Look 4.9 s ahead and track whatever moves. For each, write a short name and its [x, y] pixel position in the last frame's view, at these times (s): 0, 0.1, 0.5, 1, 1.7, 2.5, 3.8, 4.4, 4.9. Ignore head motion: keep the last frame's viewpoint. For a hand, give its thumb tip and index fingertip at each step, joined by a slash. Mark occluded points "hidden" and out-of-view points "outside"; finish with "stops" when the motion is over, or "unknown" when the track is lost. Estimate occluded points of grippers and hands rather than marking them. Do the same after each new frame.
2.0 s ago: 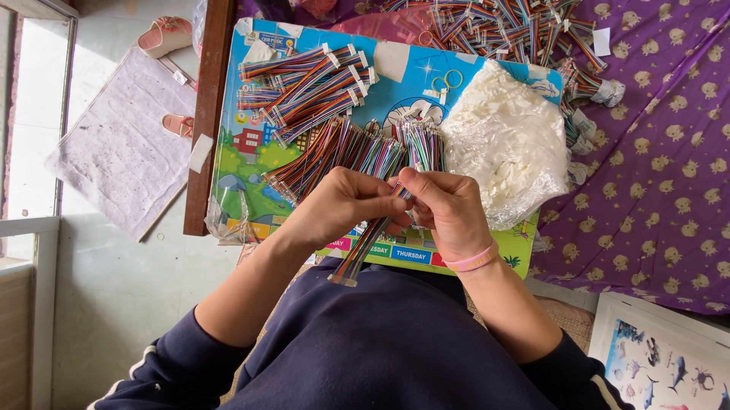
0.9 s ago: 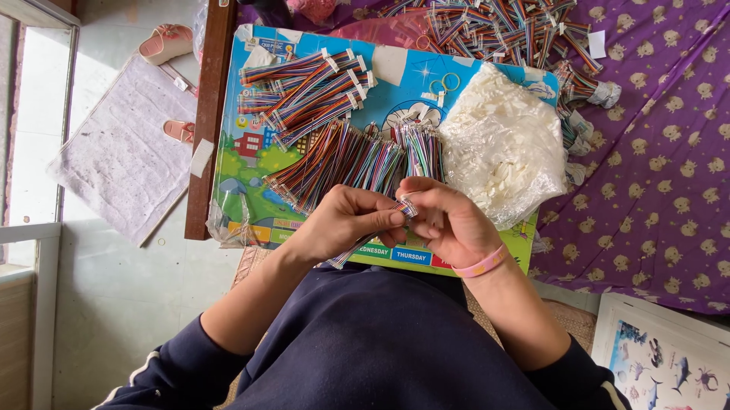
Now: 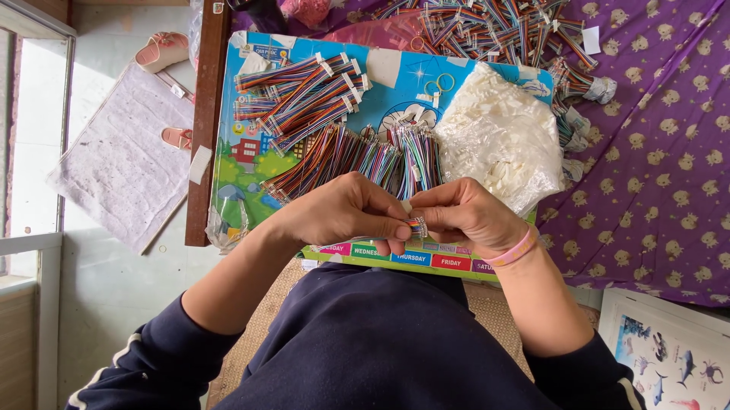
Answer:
multicolored ribbon cable: [365, 231] [365, 231] [364, 234] [340, 238] [335, 230] [334, 231] [344, 211] hidden hidden
handful of small white plastic connectors: hidden hidden hidden [454, 231] hidden hidden hidden [444, 206] hidden
left hand: [408, 238]/[412, 239] [407, 236]/[412, 238] [411, 245]/[415, 246] [393, 229]/[394, 232] [389, 225]/[389, 227] [385, 216]/[383, 228] [385, 202]/[376, 214] [339, 203]/[327, 198] [372, 195]/[366, 204]
right hand: [414, 216]/[402, 206] [414, 215]/[404, 205] [415, 218]/[403, 207] [423, 219]/[408, 205] [414, 213]/[401, 203] [402, 211]/[398, 203] [397, 201]/[396, 192] [436, 166]/[421, 170] [368, 211]/[365, 213]

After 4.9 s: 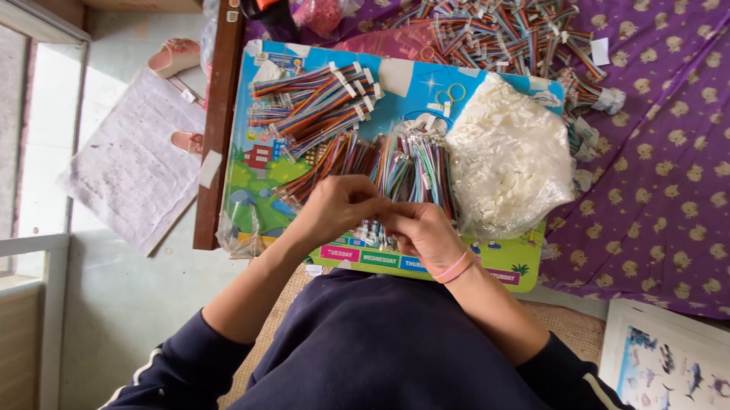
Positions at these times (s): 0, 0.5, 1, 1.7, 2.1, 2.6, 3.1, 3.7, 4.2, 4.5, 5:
multicolored ribbon cable: [376, 196] [391, 157] [381, 178] [390, 232] [379, 232] [376, 239] [367, 233] [352, 234] [353, 234] [351, 233] [347, 231]
handful of small white plastic connectors: hidden hidden hidden hidden [444, 210] [437, 215] [447, 224] [461, 238] stops
left hand: [388, 201]/[381, 209] [403, 187]/[416, 198] [380, 116]/[391, 119] [433, 204]/[429, 218] [412, 209]/[416, 220] [414, 224]/[417, 231] [412, 220]/[410, 229] [409, 230]/[408, 235] [410, 233]/[410, 238] [409, 235]/[407, 239] [403, 231]/[401, 235]
right hand: [382, 216]/[378, 218] [400, 223]/[399, 223] [397, 246]/[393, 244] [427, 174]/[414, 181] [436, 194]/[422, 176] [422, 194]/[409, 178] [422, 206]/[408, 197] [428, 223]/[419, 208] [435, 225]/[422, 209] [433, 225]/[420, 211] [428, 220]/[416, 206]

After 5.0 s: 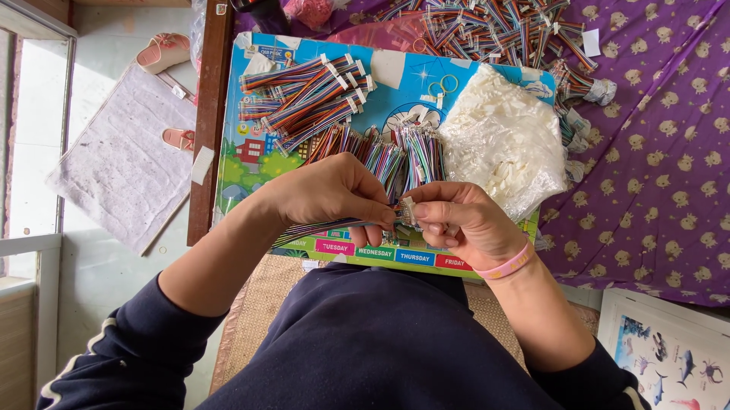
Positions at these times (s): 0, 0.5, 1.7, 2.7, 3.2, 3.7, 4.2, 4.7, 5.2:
multicolored ribbon cable: [336, 225] [336, 226] [334, 230] [336, 229] [348, 210] [315, 112] hidden hidden hidden
multicolored ribbon cable: hidden hidden hidden hidden hidden hidden [358, 175] [381, 170] [402, 179]
handful of small white plastic connectors: [452, 230] hidden hidden hidden hidden [445, 211] hidden hidden hidden
left hand: [392, 224]/[390, 228] [390, 224]/[389, 230] [390, 226]/[388, 234] [389, 225]/[378, 243] [387, 199]/[385, 216] [356, 107]/[357, 94] [348, 193]/[336, 202] [390, 212]/[385, 228] [393, 184]/[414, 199]
right hand: [417, 213]/[405, 198] [413, 219]/[405, 205] [410, 217]/[404, 206] [390, 219]/[390, 213] [397, 202]/[397, 192] [428, 170]/[422, 173] [379, 204]/[381, 223] [385, 218]/[392, 235] [408, 210]/[407, 218]

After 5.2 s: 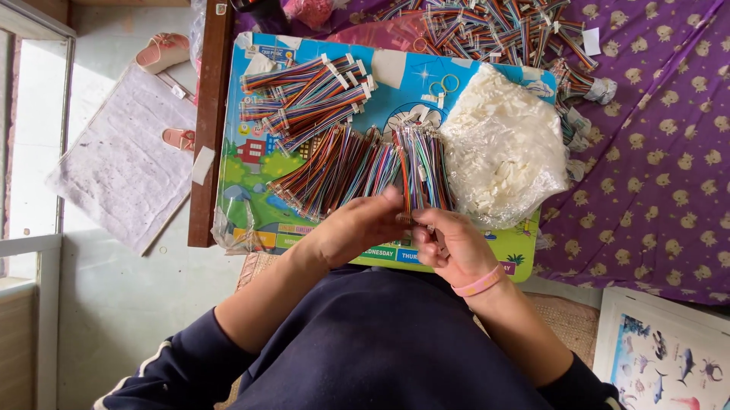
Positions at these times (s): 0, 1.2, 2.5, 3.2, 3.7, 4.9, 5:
multicolored ribbon cable: [408, 182] [390, 219] [383, 232] [380, 223] [370, 238] [349, 235] [345, 231]
handful of small white plastic connectors: hidden hidden hidden [456, 216] [439, 209] hidden hidden
left hand: [401, 188]/[420, 202] [414, 158]/[418, 172] [422, 197]/[420, 211] [420, 190]/[420, 208] [413, 219]/[411, 227] [403, 231]/[403, 234] [402, 229]/[402, 230]
right hand: [415, 213]/[413, 222] [434, 196]/[424, 207] [424, 173]/[421, 181] [438, 168]/[417, 169] [440, 191]/[414, 172] [422, 218]/[409, 204] [426, 220]/[413, 206]

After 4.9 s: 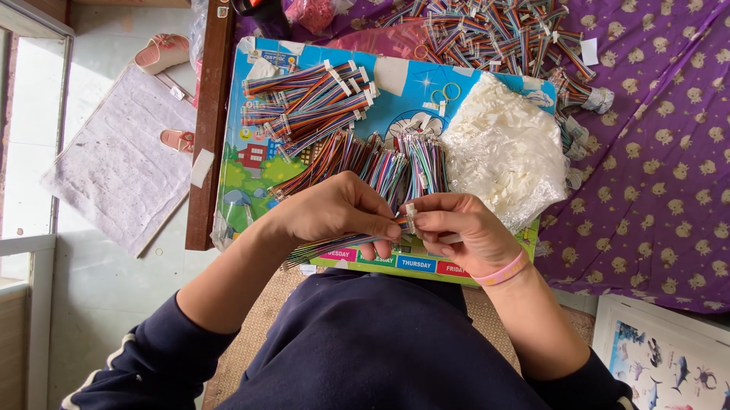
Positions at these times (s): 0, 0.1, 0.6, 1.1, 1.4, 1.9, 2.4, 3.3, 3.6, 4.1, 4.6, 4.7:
multicolored ribbon cable: [344, 240] [341, 236] [341, 233] [338, 233] [341, 235] [338, 235] [339, 234] [350, 217] [322, 103] hidden hidden hidden
handful of small white plastic connectors: hidden hidden hidden hidden hidden hidden hidden hidden [451, 211] [425, 224] [391, 243] hidden
left hand: [399, 237]/[399, 240] [398, 235]/[399, 235] [397, 236]/[399, 237] [393, 236]/[395, 234] [399, 227]/[395, 234] [390, 227]/[387, 242] [396, 229]/[393, 244] [396, 213]/[389, 235] [358, 99]/[352, 90] [350, 217]/[339, 208] [374, 217]/[366, 225] [369, 211]/[364, 221]
right hand: [418, 223]/[405, 209] [422, 225]/[409, 211] [421, 227]/[408, 216] [414, 224]/[404, 210] [410, 218]/[406, 207] [403, 229]/[400, 221] [401, 227]/[398, 217] [406, 211]/[403, 204] [438, 171]/[423, 178] [404, 194]/[394, 198] [368, 204]/[358, 226] [372, 209]/[366, 230]

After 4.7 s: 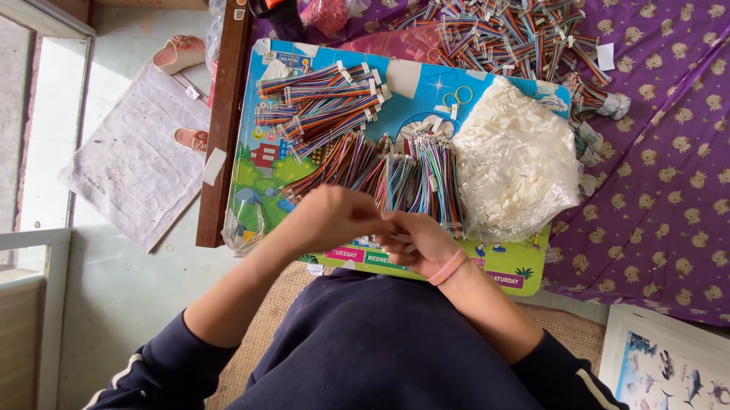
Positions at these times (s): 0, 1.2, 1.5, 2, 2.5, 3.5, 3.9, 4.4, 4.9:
multicolored ribbon cable: [372, 196] [422, 164] [414, 174] [404, 238] [406, 244] [400, 251] [393, 250] [393, 232] [373, 247]
left hand: [379, 213]/[373, 223] [428, 212]/[425, 232] [432, 177]/[436, 186] [447, 199]/[438, 215] [444, 219]/[436, 230] [437, 219]/[430, 227] [436, 216]/[432, 225] [423, 200]/[427, 214] [419, 232]/[418, 241]
right hand: [382, 211]/[375, 232] [414, 240]/[438, 263] [410, 241]/[430, 263] [455, 182]/[434, 187] [435, 184]/[429, 195] [437, 183]/[432, 207] [439, 182]/[421, 199] [441, 175]/[420, 188] [435, 209]/[423, 197]

